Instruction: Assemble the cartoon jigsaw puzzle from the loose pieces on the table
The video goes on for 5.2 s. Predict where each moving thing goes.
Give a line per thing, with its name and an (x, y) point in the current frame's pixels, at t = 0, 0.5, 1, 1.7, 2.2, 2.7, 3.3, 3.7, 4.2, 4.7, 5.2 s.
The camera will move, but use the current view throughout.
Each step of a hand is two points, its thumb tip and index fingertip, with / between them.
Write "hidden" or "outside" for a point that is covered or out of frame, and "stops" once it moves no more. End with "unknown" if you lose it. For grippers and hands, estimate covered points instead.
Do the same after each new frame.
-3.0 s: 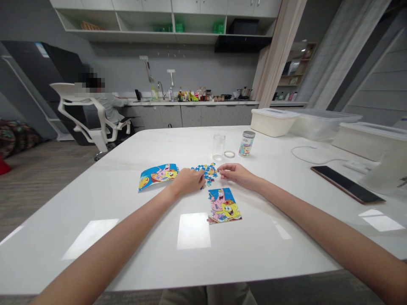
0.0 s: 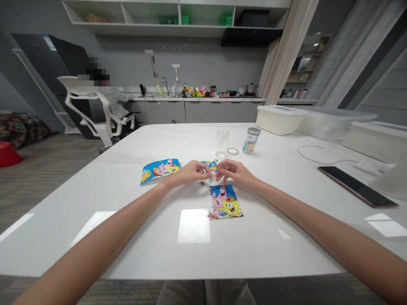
multicolored jigsaw piece: (213, 175) (202, 181) (201, 183) (200, 185) (206, 182) (204, 185) (203, 183) (204, 181) stops
left hand: (213, 177)/(209, 179) (199, 178)/(192, 176) (201, 192)/(207, 186) (200, 192)/(199, 183) (204, 184)/(207, 183) (207, 187)/(205, 186) (205, 191)/(200, 187) (205, 184)/(202, 181) (204, 185)/(205, 181) (205, 183)/(205, 182) (205, 182)/(209, 179)
right hand: (219, 172)/(217, 169) (235, 174)/(224, 161) (237, 174)/(229, 164) (228, 174)/(223, 174) (224, 176)/(221, 175) (221, 172)/(221, 168) (222, 173)/(221, 168) (223, 174)/(221, 168) (221, 173)/(221, 169) (221, 173)/(220, 170) (222, 177)/(220, 169)

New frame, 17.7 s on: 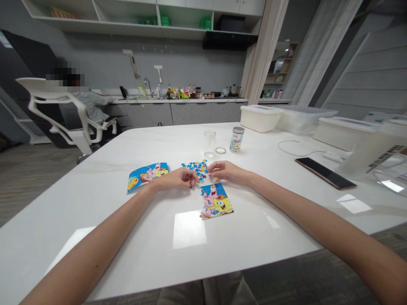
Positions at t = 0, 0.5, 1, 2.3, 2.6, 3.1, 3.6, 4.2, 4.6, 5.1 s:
left hand: (193, 190)/(198, 185) (192, 189)/(197, 185) (192, 189)/(197, 185) (189, 184)/(185, 182) (188, 184)/(186, 182) (181, 187)/(182, 184) (182, 187)/(180, 184) (184, 187)/(182, 185) (188, 188)/(185, 184) (192, 189)/(191, 189)
right hand: (211, 177)/(210, 172) (210, 176)/(209, 172) (212, 179)/(209, 173) (214, 172)/(206, 170) stops

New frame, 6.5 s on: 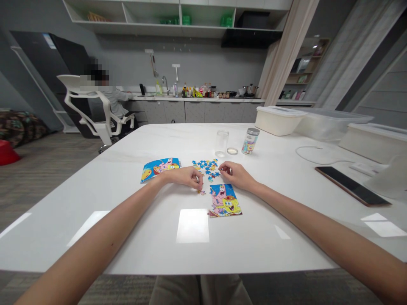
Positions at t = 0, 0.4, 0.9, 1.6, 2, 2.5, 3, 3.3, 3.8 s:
blue patterned jigsaw piece: hidden hidden (197, 177) (197, 177) (198, 177) (197, 186) stops
left hand: (201, 191)/(199, 191) (200, 189)/(200, 188) (200, 188)/(202, 185) (203, 185)/(200, 185) (203, 186)/(205, 182) (202, 186)/(202, 185) stops
right hand: (221, 172)/(218, 172) (219, 171)/(220, 171) (221, 173)/(220, 172) (218, 173)/(217, 170) (218, 176)/(219, 172) (218, 176)/(215, 173) (216, 174)/(215, 172) (216, 177)/(215, 174) (216, 179)/(215, 173)

